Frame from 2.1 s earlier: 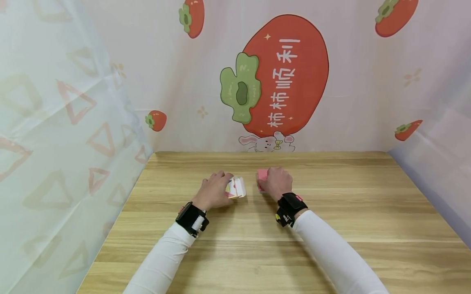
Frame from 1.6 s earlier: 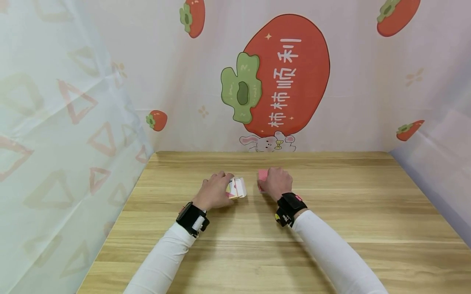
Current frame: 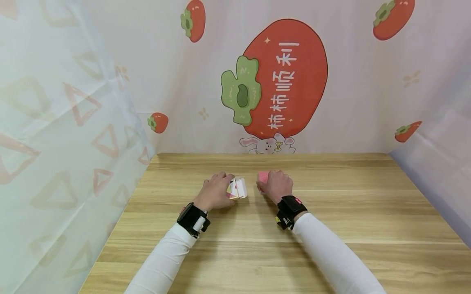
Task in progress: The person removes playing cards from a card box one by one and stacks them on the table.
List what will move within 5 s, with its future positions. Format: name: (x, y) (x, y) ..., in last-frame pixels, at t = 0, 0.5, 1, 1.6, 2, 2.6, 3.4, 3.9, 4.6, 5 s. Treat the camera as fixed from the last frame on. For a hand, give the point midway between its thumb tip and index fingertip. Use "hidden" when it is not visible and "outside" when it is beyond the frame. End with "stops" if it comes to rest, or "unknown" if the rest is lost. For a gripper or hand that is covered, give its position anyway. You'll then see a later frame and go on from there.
pink-backed playing card: hidden hidden hidden (249, 184) (254, 186) (253, 191) (256, 184) (263, 170) (266, 175) (264, 176)
right hand: (261, 184) (257, 177) (239, 190) (243, 194) (252, 191) (242, 196) (255, 191) (260, 179) stops

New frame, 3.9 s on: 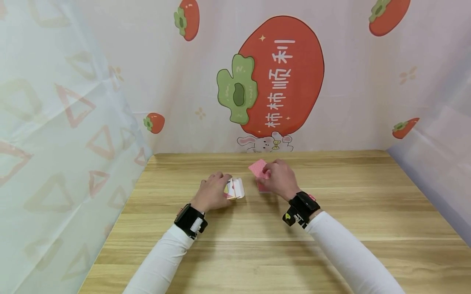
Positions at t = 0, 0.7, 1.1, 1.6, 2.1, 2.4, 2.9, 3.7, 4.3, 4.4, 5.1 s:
right hand: (257, 178) (260, 179) (259, 180) (259, 183) (258, 184) (258, 184) (259, 180) (237, 191) (241, 192) (242, 192) (245, 185)

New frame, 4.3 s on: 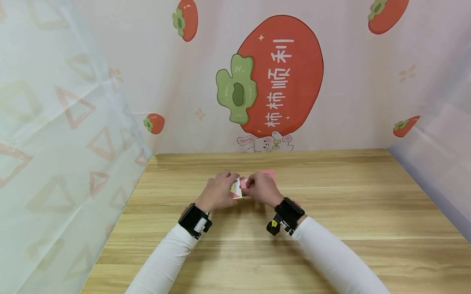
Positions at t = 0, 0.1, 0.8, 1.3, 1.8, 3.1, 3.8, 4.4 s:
pink-backed playing card: (244, 183) (245, 184) (246, 186) (245, 190) (252, 185) (261, 175) stops
right hand: (241, 192) (242, 192) (245, 184) (239, 195) (252, 192) (260, 181) stops

